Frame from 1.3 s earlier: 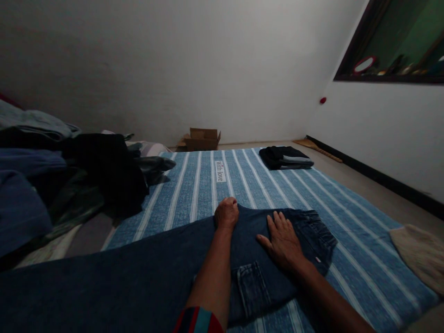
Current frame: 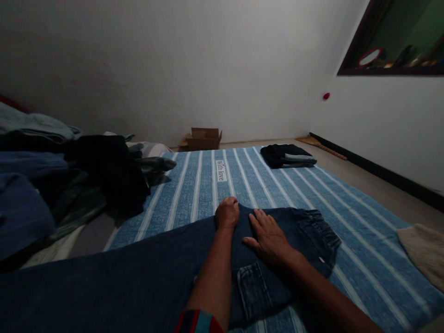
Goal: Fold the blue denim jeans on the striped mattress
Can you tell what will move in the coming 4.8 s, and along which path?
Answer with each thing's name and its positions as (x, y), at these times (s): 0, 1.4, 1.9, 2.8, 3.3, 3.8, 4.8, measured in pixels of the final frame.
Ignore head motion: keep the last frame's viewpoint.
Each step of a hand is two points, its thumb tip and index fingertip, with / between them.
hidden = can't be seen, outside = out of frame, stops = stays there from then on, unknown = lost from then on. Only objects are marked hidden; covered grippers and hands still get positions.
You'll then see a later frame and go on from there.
blue denim jeans: (198, 268) (200, 265) (205, 259) stops
left hand: (236, 203)/(238, 203) (243, 197)/(246, 198) (282, 232)/(281, 219) unknown
right hand: (245, 238)/(250, 215) (242, 224)/(242, 205) (283, 216)/(280, 210) (283, 223)/(286, 210) (283, 223)/(286, 210) (283, 222)/(286, 210) (277, 232)/(273, 218)

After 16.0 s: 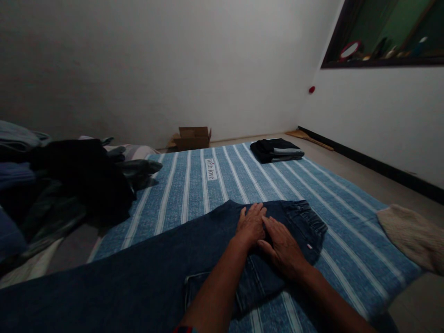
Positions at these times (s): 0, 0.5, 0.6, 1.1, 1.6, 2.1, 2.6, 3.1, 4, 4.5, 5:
left hand: (267, 226)/(266, 210) (269, 226)/(266, 210) (269, 228)/(267, 210) (269, 227)/(272, 218) (269, 228)/(271, 216) (270, 227)/(272, 214) (268, 226)/(272, 217) (255, 226)/(248, 209) unknown
right hand: (258, 242)/(261, 219) (259, 228)/(258, 220) (258, 219)/(259, 218) (254, 206)/(254, 213) (256, 207)/(253, 212) (257, 208)/(253, 211) (257, 207)/(254, 213) (255, 208)/(255, 215) (254, 211)/(254, 216) (254, 214)/(253, 213) (254, 215)/(253, 211)

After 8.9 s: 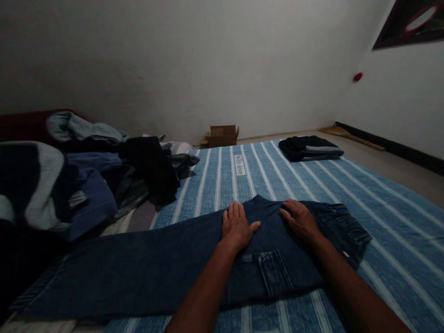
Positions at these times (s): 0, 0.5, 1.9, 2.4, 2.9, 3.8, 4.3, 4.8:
left hand: (258, 220)/(240, 205) (256, 219)/(240, 205) (231, 233)/(221, 216) (228, 237)/(217, 218) (222, 242)/(210, 224) (220, 248)/(207, 230) unknown

